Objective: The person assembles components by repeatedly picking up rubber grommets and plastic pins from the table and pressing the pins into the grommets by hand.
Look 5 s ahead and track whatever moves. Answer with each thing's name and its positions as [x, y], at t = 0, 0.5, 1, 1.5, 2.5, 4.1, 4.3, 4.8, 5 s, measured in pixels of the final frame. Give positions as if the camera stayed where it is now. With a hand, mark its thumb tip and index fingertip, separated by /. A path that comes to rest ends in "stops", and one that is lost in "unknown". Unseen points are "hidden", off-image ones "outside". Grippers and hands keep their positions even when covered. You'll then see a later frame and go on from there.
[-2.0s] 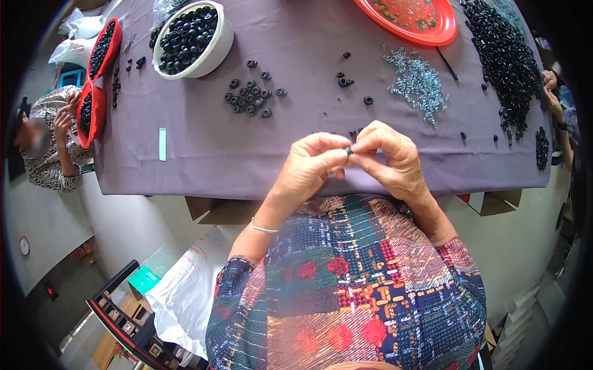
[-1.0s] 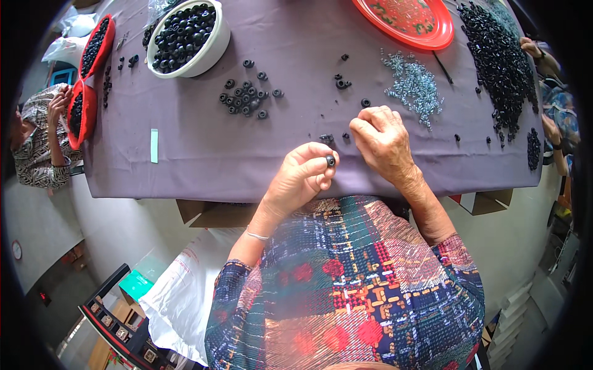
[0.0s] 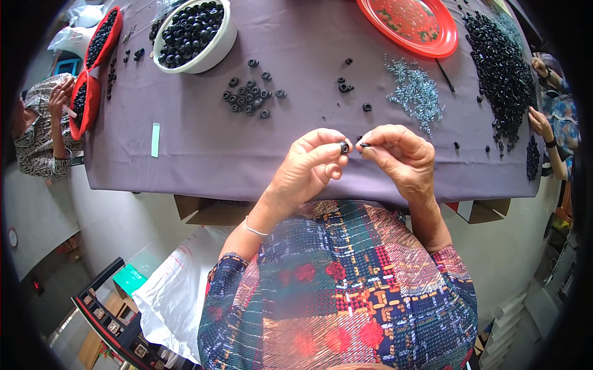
black rubber grommet: [344, 148] [348, 153] [349, 155] [348, 161] [349, 158] [329, 147] [329, 150] [335, 151] [343, 157]
black plastic pin: [365, 145] [358, 155] [355, 157] [354, 162] [359, 160] [365, 172] [365, 172] [372, 167] [373, 162]
left hand: [333, 145]/[338, 138] [337, 152]/[341, 143] [339, 156]/[343, 146] [340, 162]/[343, 151] [337, 155]/[344, 149] [320, 147]/[327, 140] [316, 149]/[323, 142] [323, 151]/[330, 144] [332, 155]/[338, 148]
right hand: [368, 152]/[368, 142] [361, 160]/[367, 152] [354, 164]/[362, 158] [355, 169]/[360, 160] [361, 168]/[365, 160] [399, 135]/[397, 127] [388, 157]/[388, 149] [374, 169]/[375, 165] [374, 168]/[373, 159]

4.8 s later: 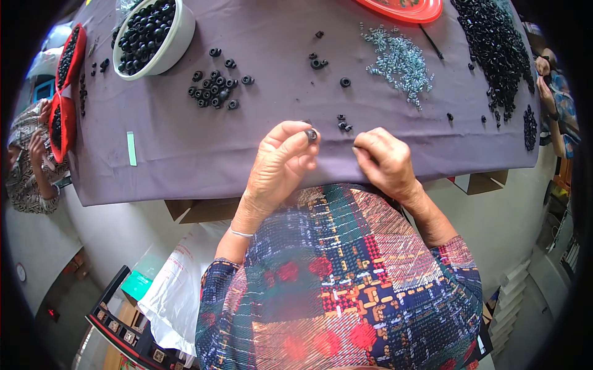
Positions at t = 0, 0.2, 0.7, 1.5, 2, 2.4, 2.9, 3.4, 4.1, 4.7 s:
black rubber grommet: [311, 135] [321, 141] [329, 146] [331, 146] [331, 149] [333, 151] [332, 167] [340, 175] [332, 169] [338, 143]
black plastic pin: [355, 148] [352, 145] [341, 155] [337, 150] [330, 153] [331, 155] hidden hidden hidden hidden
left hand: [298, 137]/[305, 128] [308, 141]/[314, 132] [318, 145]/[321, 136] [317, 146]/[323, 135] [318, 149]/[323, 139] [322, 149]/[327, 141] [326, 162]/[326, 143] [333, 173]/[337, 158] [327, 165]/[332, 157] [323, 141]/[333, 131]
right hand: [359, 149]/[359, 144] [357, 149]/[355, 140] [351, 159]/[351, 149] [346, 155]/[350, 144] [342, 153]/[345, 146] [342, 157]/[344, 148] [340, 182]/[329, 158] [341, 188]/[342, 174] [332, 178]/[334, 170] [341, 151]/[344, 136]

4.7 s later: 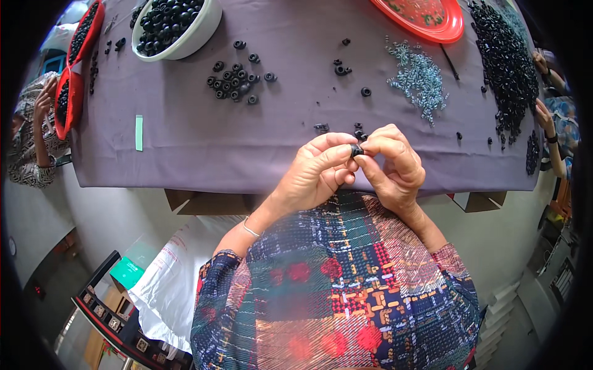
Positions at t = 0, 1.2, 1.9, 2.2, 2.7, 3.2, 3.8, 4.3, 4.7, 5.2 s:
black plastic pin: hidden [368, 152] [365, 150] [359, 154] [360, 152] [362, 154] [355, 156] [353, 156] hidden hidden
right hand: [358, 159]/[364, 144] [375, 153]/[373, 144] [369, 154]/[371, 147] [364, 156]/[368, 151] [361, 158]/[361, 147] [362, 165]/[365, 151] [358, 161]/[362, 151] [356, 160]/[358, 151] [350, 162]/[352, 141] [358, 159]/[362, 139]

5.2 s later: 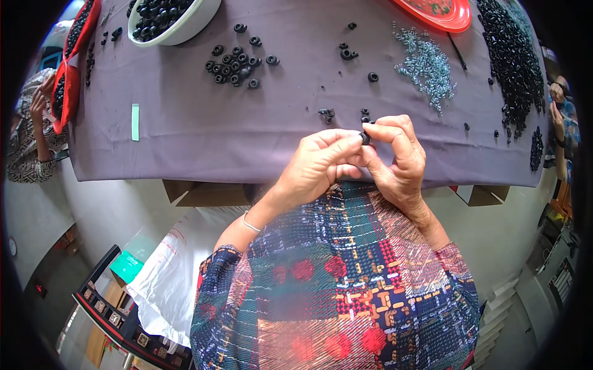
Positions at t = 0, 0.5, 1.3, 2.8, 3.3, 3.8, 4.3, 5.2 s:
black rubber grommet: [364, 138] [363, 140] [360, 133] [344, 109] [331, 99] [317, 103] [329, 111] [355, 126]
left hand: [352, 138]/[360, 135] [352, 140]/[361, 134] [348, 134]/[356, 129] [336, 105]/[344, 98] [321, 99]/[329, 90] [304, 103]/[315, 93] [316, 110]/[327, 100] [345, 123]/[354, 115]
right hand: [365, 147]/[369, 125] [363, 147]/[367, 130] [361, 140]/[367, 121] [438, 110]/[443, 107] [428, 97]/[432, 92] [362, 124]/[372, 110] [372, 103]/[378, 98] [382, 131]/[384, 119]

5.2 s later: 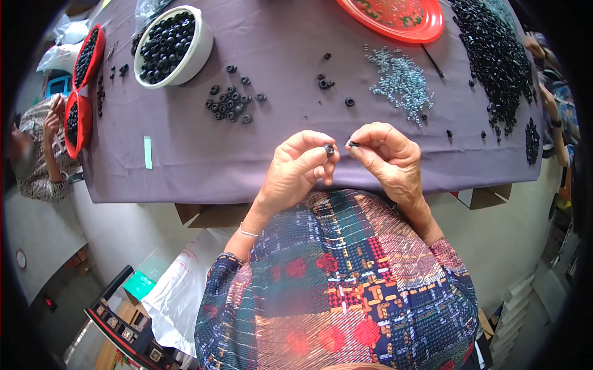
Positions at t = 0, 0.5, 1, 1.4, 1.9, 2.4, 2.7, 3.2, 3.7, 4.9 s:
black rubber grommet: [329, 150] [321, 149] [326, 151] [327, 158] [330, 165] [332, 170] [337, 181] [276, 138] [230, 108] [251, 111]
black plastic pin: [354, 144] [340, 143] [340, 150] [335, 156] [337, 163] hidden hidden hidden hidden hidden
left hand: [320, 149]/[328, 141] [308, 147]/[317, 140] [318, 151]/[325, 143] [321, 161]/[327, 151] [324, 166]/[330, 160] [324, 166]/[331, 169] [329, 177]/[332, 181] [297, 159]/[298, 154] [236, 113]/[224, 107] [315, 138]/[313, 125]
right hand: [354, 151]/[354, 141] [345, 150]/[345, 141] [347, 156]/[347, 146] [343, 161]/[343, 151] [343, 172]/[340, 159] [344, 185]/[328, 162] [342, 190]/[341, 176] [351, 145]/[349, 132] [363, 93]/[365, 87] [365, 128]/[366, 125]

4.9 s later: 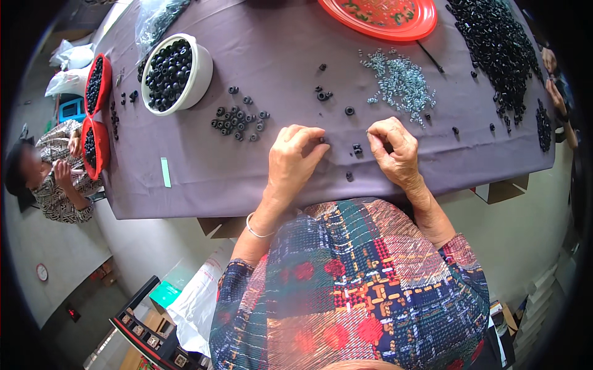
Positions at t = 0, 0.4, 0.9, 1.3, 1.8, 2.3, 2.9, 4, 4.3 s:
black rubber grommet: [349, 111] [338, 124] [323, 140] [336, 155] [340, 165] [331, 192] [310, 167] [331, 162] [329, 162]
black plastic pin: hidden hidden hidden hidden hidden hidden [329, 137] [337, 163] hidden
left hand: [324, 147]/[321, 135] [351, 116]/[348, 108] [313, 141]/[318, 127] [323, 154]/[333, 143] [331, 165]/[340, 153] [327, 191]/[331, 182] [301, 169]/[307, 159] [319, 161]/[325, 152] [318, 161]/[325, 152]
right hand: [373, 133]/[373, 130] [373, 133]/[373, 130] [372, 136]/[375, 132] [348, 160]/[349, 153] [348, 169]/[349, 164] [346, 183]/[349, 170] [329, 140]/[329, 133] [346, 163]/[343, 157] unknown

